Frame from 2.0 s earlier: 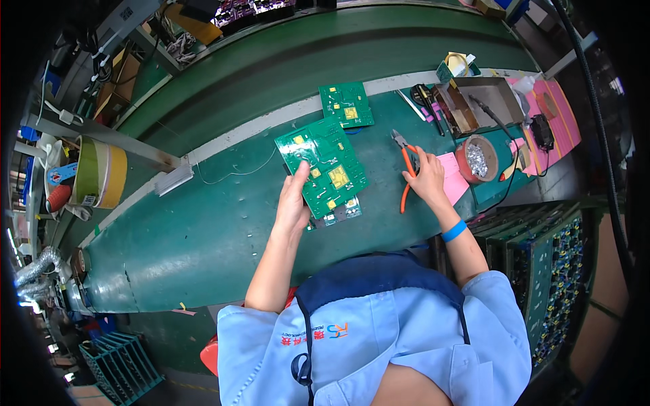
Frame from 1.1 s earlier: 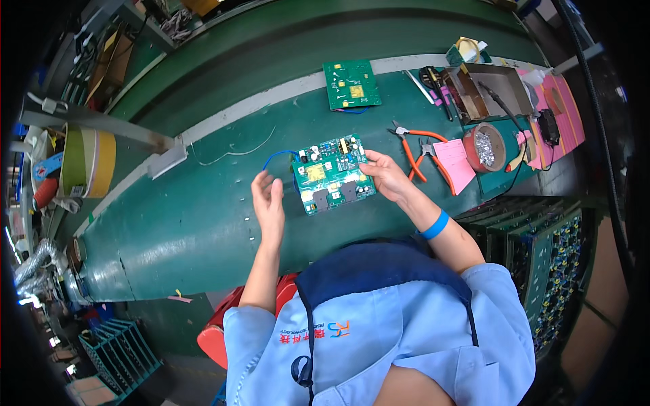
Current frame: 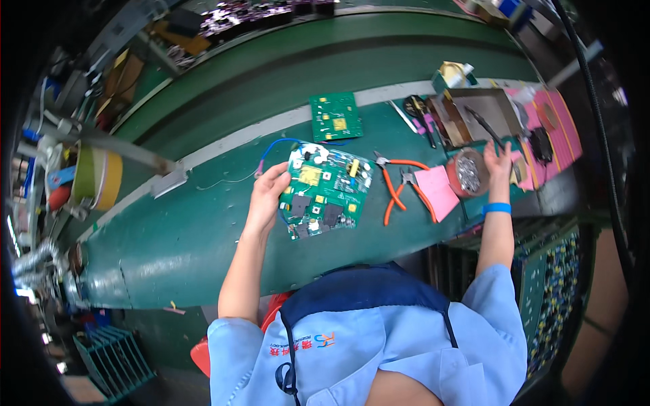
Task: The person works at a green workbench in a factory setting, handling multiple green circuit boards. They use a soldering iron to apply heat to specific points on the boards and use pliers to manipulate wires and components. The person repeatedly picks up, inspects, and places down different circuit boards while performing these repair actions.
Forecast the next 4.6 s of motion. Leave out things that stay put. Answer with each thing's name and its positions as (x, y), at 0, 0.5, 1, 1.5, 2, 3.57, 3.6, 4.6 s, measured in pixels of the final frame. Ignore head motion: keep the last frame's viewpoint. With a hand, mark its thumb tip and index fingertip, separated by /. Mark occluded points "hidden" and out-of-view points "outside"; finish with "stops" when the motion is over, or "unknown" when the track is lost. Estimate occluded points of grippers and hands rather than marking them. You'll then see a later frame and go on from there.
green circuit board with blue wire: (327, 186) (341, 186) (387, 167) (407, 165) (408, 166) (309, 203) (308, 206) (311, 208)
soldering iron: (489, 129) (503, 132) (470, 177) (473, 176) (473, 177) (479, 198) (476, 199) (430, 173)
left hand: (288, 175)/(293, 165) (308, 151)/(312, 156) (354, 130)/(354, 136) (377, 129)/(378, 135) (379, 131)/(379, 137) (273, 205)/(277, 203) (273, 208)/(277, 206) (258, 210)/(258, 206)
right hand: (506, 141)/(496, 142) (514, 145)/(507, 136) (470, 183)/(459, 175) (460, 175)/(447, 172) (458, 178)/(447, 174) (475, 204)/(480, 191) (474, 202)/(478, 189) (437, 164)/(431, 165)

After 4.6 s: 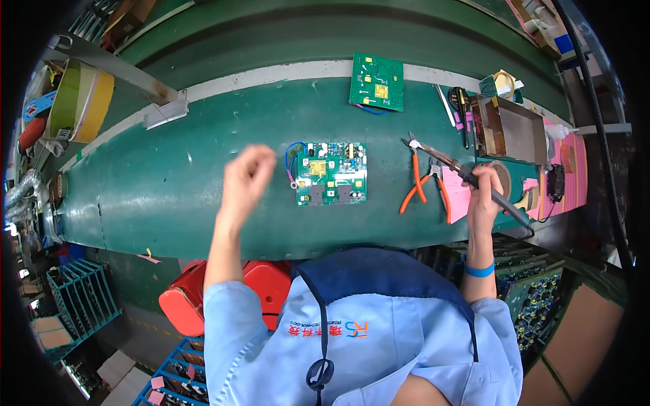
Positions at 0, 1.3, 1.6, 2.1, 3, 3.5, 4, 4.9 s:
green circuit board with blue wire: (377, 82) (377, 82) (377, 82) (377, 82) (377, 82) (377, 82) (379, 76) (410, 177)
soldering iron: (473, 180) (380, 169) (376, 170) (376, 168) (488, 228) (520, 161) (517, 155) (517, 155)
thin silver solder wire: hidden (237, 191) (239, 192) (239, 192) (238, 146) (239, 123) stops
left hand: (272, 162)/(273, 157) (299, 185)/(301, 180) (298, 185)/(300, 182) (302, 184)/(303, 179) (259, 109)/(260, 103) (335, 92)/(327, 86) (354, 87)/(352, 87) (357, 135)/(370, 145)
right hand: (480, 173)/(474, 171) (370, 161)/(366, 165) (366, 163)/(363, 168) (369, 162)/(366, 165) (488, 220)/(498, 214) (531, 183)/(523, 172) (521, 175)/(512, 164) (453, 165)/(431, 157)

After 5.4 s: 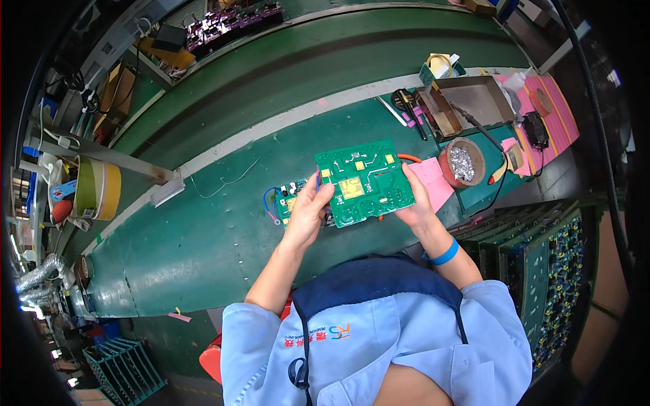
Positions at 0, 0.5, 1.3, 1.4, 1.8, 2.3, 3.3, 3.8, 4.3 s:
green circuit board with blue wire: (365, 183) (337, 193) (308, 205) stops
soldering iron: (477, 125) (477, 125) (477, 125) (477, 125) (482, 127) (497, 123) (316, 204) (313, 210) (424, 172)
thin silver solder wire: (225, 184) (225, 184) (225, 184) (216, 193) (256, 185) (261, 209) (235, 244) (235, 243) (245, 173)
left hand: (331, 184)/(336, 168) (301, 196)/(305, 183) (246, 178)/(239, 172) (245, 179)/(239, 175) (254, 193)/(259, 191) (262, 214)/(264, 212) (270, 212)/(267, 218) (267, 210)/(265, 216) (246, 176)/(242, 176)
right hand: (405, 164)/(383, 163) (373, 177)/(363, 183) (469, 147)/(462, 142) (495, 146)/(486, 144) (505, 138)/(496, 141) (516, 133)/(504, 124) (311, 202)/(307, 195) (303, 212)/(304, 201) (419, 161)/(423, 160)

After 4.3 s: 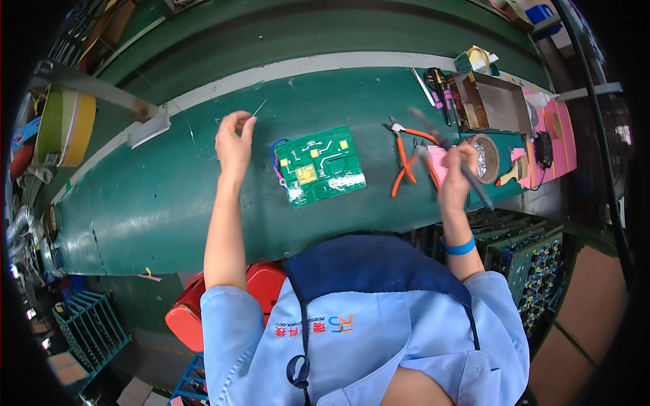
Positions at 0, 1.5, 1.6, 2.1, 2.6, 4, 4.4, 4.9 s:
green circuit board with blue wire: (320, 165) (320, 166) (318, 166) (320, 166) (322, 163) (360, 157) (347, 151) (356, 141)
soldering iron: (459, 162) (497, 123) stops
thin silver solder wire: (252, 116) (230, 132) (230, 132) (230, 132) (230, 132) (230, 132) (230, 132) (221, 137)
left hand: (252, 120)/(247, 119) (283, 173)/(280, 172) (283, 173)/(280, 172) (286, 169)/(286, 171) (284, 163)/(288, 165) (311, 160)/(316, 152) (294, 160)/(303, 150) (211, 142)/(210, 137)
right hand: (453, 149)/(456, 149) (519, 145)/(503, 134) (505, 137)/(492, 129) (356, 161)/(352, 162) (362, 152)/(355, 155) (411, 136)/(401, 124) (395, 145)/(382, 128) (402, 143)/(393, 126)

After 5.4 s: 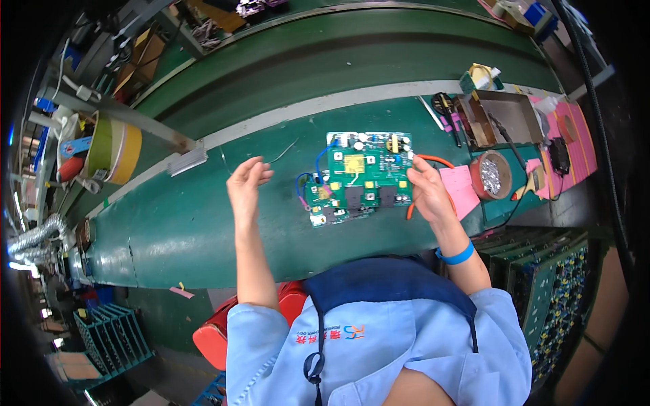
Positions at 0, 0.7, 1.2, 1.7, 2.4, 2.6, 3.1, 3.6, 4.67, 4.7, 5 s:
green circuit board with blue wire: (370, 171) (373, 173) (378, 168) (376, 172) (376, 180) (373, 181) (368, 176) (363, 180) (339, 189) (339, 191) (340, 195)
left hand: (259, 163)/(260, 157) (268, 162)/(270, 152) (303, 118)/(306, 120) (326, 157)/(340, 158) (330, 169)/(342, 168) (326, 170)/(339, 169) (323, 174)/(335, 170) (325, 185)/(330, 173) (311, 196)/(309, 193) (312, 200)/(309, 196) (304, 203)/(298, 197)
right hand: (410, 169)/(400, 155) (412, 173)/(402, 159) (417, 171)/(408, 157) (418, 174)/(407, 158) (418, 173)/(405, 166) (416, 173)/(401, 166) (408, 175)/(395, 165) (402, 177)/(390, 166) (371, 187)/(370, 168) (371, 191)/(369, 171) (376, 191)/(379, 175)

